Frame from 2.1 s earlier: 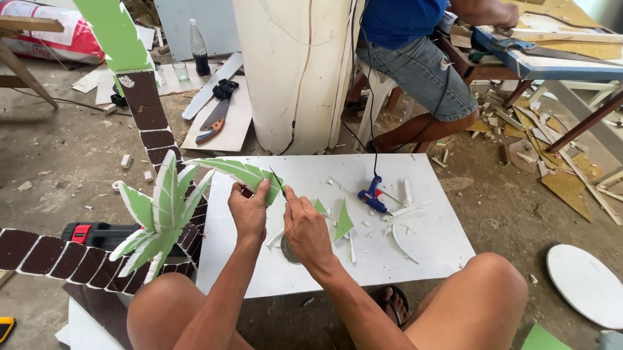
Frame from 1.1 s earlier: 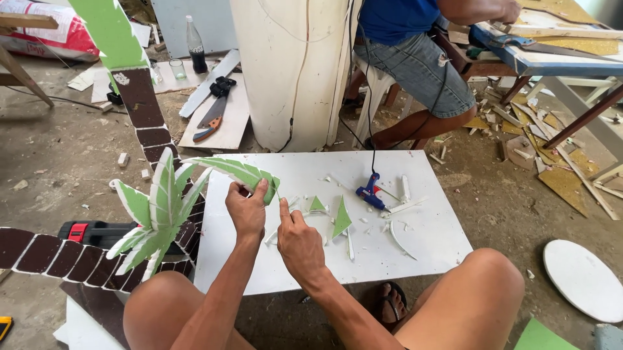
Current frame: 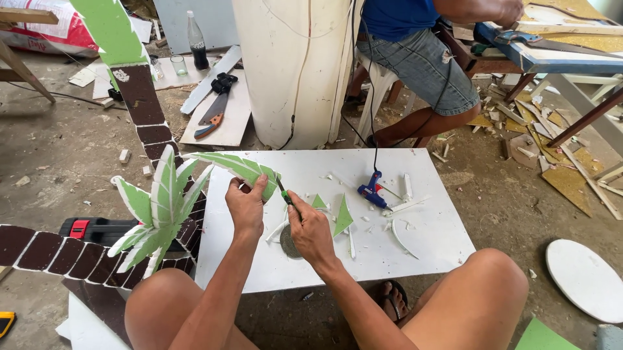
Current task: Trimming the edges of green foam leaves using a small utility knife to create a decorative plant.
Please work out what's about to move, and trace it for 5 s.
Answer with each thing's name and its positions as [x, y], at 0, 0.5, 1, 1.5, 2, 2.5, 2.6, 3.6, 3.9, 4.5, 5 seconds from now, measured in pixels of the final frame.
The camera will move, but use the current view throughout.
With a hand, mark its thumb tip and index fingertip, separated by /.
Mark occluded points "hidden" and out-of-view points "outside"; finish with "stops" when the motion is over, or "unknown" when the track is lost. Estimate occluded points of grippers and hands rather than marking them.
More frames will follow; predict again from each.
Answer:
green foam leaf with white veins: [241, 167] [243, 170] [240, 169] [240, 170] [246, 171] [252, 167] [248, 168] [278, 172] [289, 167] stops
green-handled utility knife: [286, 196] [293, 205] [282, 196] [286, 200] [287, 201] [294, 208] [294, 211] [312, 186] [320, 183] [330, 180] [320, 181]
left hand: [264, 173]/[251, 175] [265, 175]/[251, 177] [264, 175]/[249, 177] [263, 173]/[248, 174] [267, 177]/[252, 178] [271, 178]/[260, 182] [268, 176]/[256, 181] [270, 173]/[270, 174] [268, 183]/[251, 165] [295, 184]/[288, 177] [291, 184]/[287, 182]
right hand: [291, 205]/[286, 189] [299, 219]/[294, 201] [289, 219]/[284, 196] [293, 224]/[288, 200] [293, 222]/[287, 200] [298, 229]/[299, 205] [298, 232]/[298, 208] [296, 191]/[298, 188] [304, 189]/[306, 186] [320, 184]/[316, 188] [301, 189]/[307, 185]

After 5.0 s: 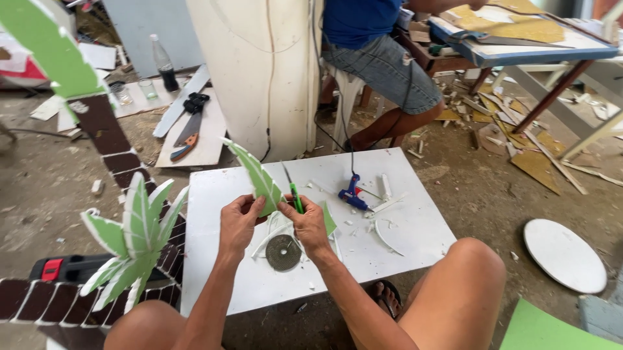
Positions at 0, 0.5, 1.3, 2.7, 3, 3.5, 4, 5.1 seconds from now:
green foam leaf with white veins: [260, 179] [264, 184] [261, 200] [262, 200] [261, 200] [261, 202] [261, 202] [266, 206]
green-handled utility knife: [294, 191] [292, 193] [273, 179] [268, 177] [265, 176] [266, 177] [276, 188] [287, 171]
right hand: [275, 200]/[281, 196] [280, 208]/[283, 202] [272, 185]/[270, 171] [275, 193]/[268, 177] [275, 193]/[267, 177] [280, 197]/[267, 177] [283, 204]/[270, 182] [267, 184]/[284, 171]

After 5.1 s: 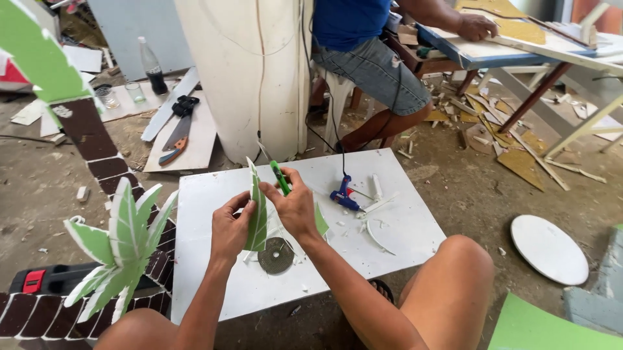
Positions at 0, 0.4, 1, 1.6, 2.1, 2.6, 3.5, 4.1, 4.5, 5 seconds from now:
green foam leaf with white veins: [257, 207] [260, 206] [269, 194] [243, 186] [243, 184] [243, 183] [242, 185] [242, 184] [246, 185] [239, 199]
green-handled utility knife: [277, 172] [269, 168] [281, 164] [281, 173] [276, 171] [276, 172] [259, 183] [252, 175] [260, 177] [253, 186]
left hand: [251, 202]/[251, 192] [257, 203]/[257, 193] [263, 204]/[260, 196] [238, 197]/[237, 191] [237, 196]/[236, 191] [236, 196]/[235, 190] [235, 196]/[234, 190] [234, 196]/[234, 191] [239, 197]/[239, 189] [237, 195]/[231, 187]
right hand: [258, 185]/[275, 172] [260, 171]/[261, 174] [269, 166]/[272, 169] [275, 176]/[274, 180] [280, 179]/[271, 180] [281, 179]/[273, 176] [263, 192]/[259, 178] [259, 185]/[252, 172] [264, 189]/[257, 176] [259, 202]/[255, 180]

